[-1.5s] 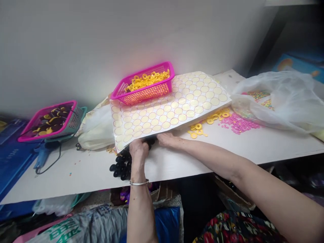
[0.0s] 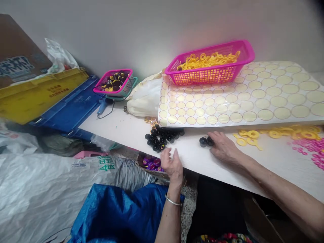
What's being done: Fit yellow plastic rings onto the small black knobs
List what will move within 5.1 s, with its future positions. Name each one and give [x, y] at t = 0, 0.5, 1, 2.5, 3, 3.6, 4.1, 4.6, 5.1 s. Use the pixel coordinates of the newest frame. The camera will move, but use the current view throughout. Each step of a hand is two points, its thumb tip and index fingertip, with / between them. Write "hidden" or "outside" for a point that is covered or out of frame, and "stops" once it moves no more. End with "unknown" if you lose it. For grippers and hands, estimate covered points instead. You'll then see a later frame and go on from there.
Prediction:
small black knob: hidden [162, 145] [256, 164] [276, 166] [276, 166] [276, 167] stops
tiny pink plastic insert: hidden hidden hidden hidden hidden outside [282, 167] [279, 168] [276, 168]
left hand: [174, 150]/[171, 149] [169, 143]/[162, 143] [263, 170]/[259, 162] [281, 174]/[278, 163] [282, 174]/[279, 164] [283, 174]/[280, 165] [281, 173]/[280, 169] stops
right hand: [214, 148]/[206, 136] [262, 157]/[254, 149] outside outside/[320, 172] [323, 171]/[315, 169] outside [286, 167]/[282, 170] [282, 168]/[280, 170] [264, 136]/[263, 135]

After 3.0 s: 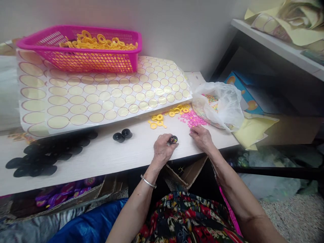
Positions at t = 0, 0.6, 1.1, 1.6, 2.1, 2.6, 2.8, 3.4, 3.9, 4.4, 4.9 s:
yellow plastic ring with tab: hidden hidden hidden hidden hidden [172, 114] [176, 120] [184, 135] [175, 140] stops
tiny pink plastic insert: hidden [189, 136] [173, 140] [173, 141] [173, 142] [174, 141] [173, 142] [174, 141] hidden hidden hidden
left hand: [176, 144]/[174, 138] [177, 144]/[174, 138] [175, 144]/[175, 141] [175, 144]/[175, 140] [175, 145]/[174, 141] [176, 145]/[174, 140] [176, 145]/[174, 139] [177, 145]/[174, 138] [162, 141]/[163, 133] [172, 138]/[171, 137] [174, 133]/[171, 135]
right hand: [192, 133]/[190, 134] [190, 133]/[191, 134] [174, 139]/[174, 142] [174, 140]/[173, 142] [164, 121]/[164, 120] [170, 116]/[170, 116] [175, 121]/[177, 122] [185, 138]/[184, 136] [174, 143]/[176, 140] [173, 143]/[176, 140] [174, 135]/[174, 140]

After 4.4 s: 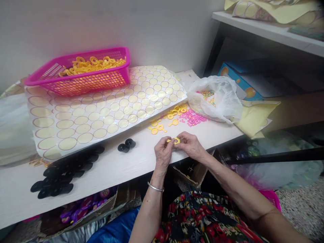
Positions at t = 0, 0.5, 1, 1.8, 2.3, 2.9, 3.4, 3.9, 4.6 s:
small black knob: [177, 142] [176, 145] [175, 144] [209, 182] [238, 200] [192, 141] [194, 142] [198, 143] [191, 145]
yellow plastic ring with tab: [177, 141] [176, 143] [175, 144] [210, 181] [239, 200] [193, 139] [195, 139] [198, 139] [192, 144]
tiny pink plastic insert: hidden hidden hidden [210, 181] [239, 200] [193, 139] hidden hidden [191, 144]
left hand: [174, 140]/[172, 139] [174, 135]/[173, 138] [173, 136]/[174, 142] [219, 189]/[218, 177] [237, 205]/[251, 195] [196, 145]/[194, 142] unknown
right hand: [174, 144]/[177, 142] [175, 137]/[176, 141] [175, 136]/[177, 139] [213, 164]/[207, 171] [245, 193]/[231, 188] [206, 149]/[206, 145] unknown

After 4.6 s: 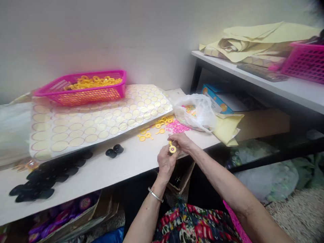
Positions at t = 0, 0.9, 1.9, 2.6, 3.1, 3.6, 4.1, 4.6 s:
small black knob: [172, 151] [172, 150] [171, 150] [173, 154] [174, 150] [173, 153] [173, 156] [189, 166]
yellow plastic ring with tab: [173, 149] [173, 149] [172, 147] [174, 151] [175, 147] [174, 150] [174, 153] [189, 172]
left hand: [178, 150]/[174, 146] [177, 153]/[176, 148] [172, 146]/[173, 150] [172, 146]/[174, 151] [172, 143]/[173, 151] [177, 146]/[176, 151] [172, 150]/[174, 154] [194, 181]/[188, 160]
right hand: [168, 136]/[170, 140] [172, 151]/[173, 146] [170, 152]/[174, 149] [172, 146]/[173, 151] [172, 146]/[174, 150] [172, 153]/[174, 150] [170, 158]/[172, 155] [185, 179]/[184, 161]

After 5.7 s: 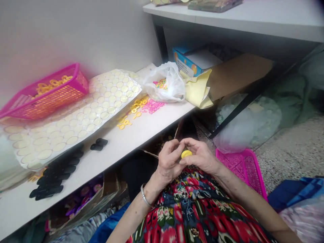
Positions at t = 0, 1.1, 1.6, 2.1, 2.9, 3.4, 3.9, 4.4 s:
small black knob: [185, 151] [180, 150] [173, 152] [150, 153] [140, 157] [143, 159] [141, 157] [141, 157]
yellow plastic ring with tab: [186, 155] [186, 149] [177, 150] [154, 150] [142, 155] [147, 157] [145, 154] [145, 154]
left hand: [188, 160]/[186, 145] [187, 156]/[183, 146] [176, 156]/[176, 147] [157, 157]/[154, 152] [137, 155]/[143, 155] [145, 161]/[144, 155] [142, 161]/[139, 154] [140, 160]/[140, 155]
right hand: [182, 164]/[179, 147] [183, 157]/[181, 144] [179, 155]/[174, 148] [150, 157]/[149, 149] [141, 162]/[137, 155] [144, 154]/[145, 160] [142, 150]/[144, 161] [141, 156]/[144, 159]

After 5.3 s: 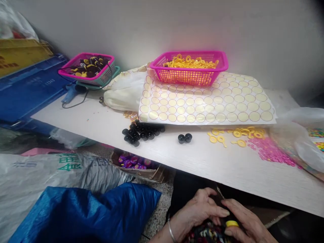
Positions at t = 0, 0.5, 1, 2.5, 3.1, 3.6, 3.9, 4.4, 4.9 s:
small black knob: [188, 138] [188, 138] [188, 138] [248, 156] [264, 147] [309, 122] [307, 122] [310, 125] [303, 127]

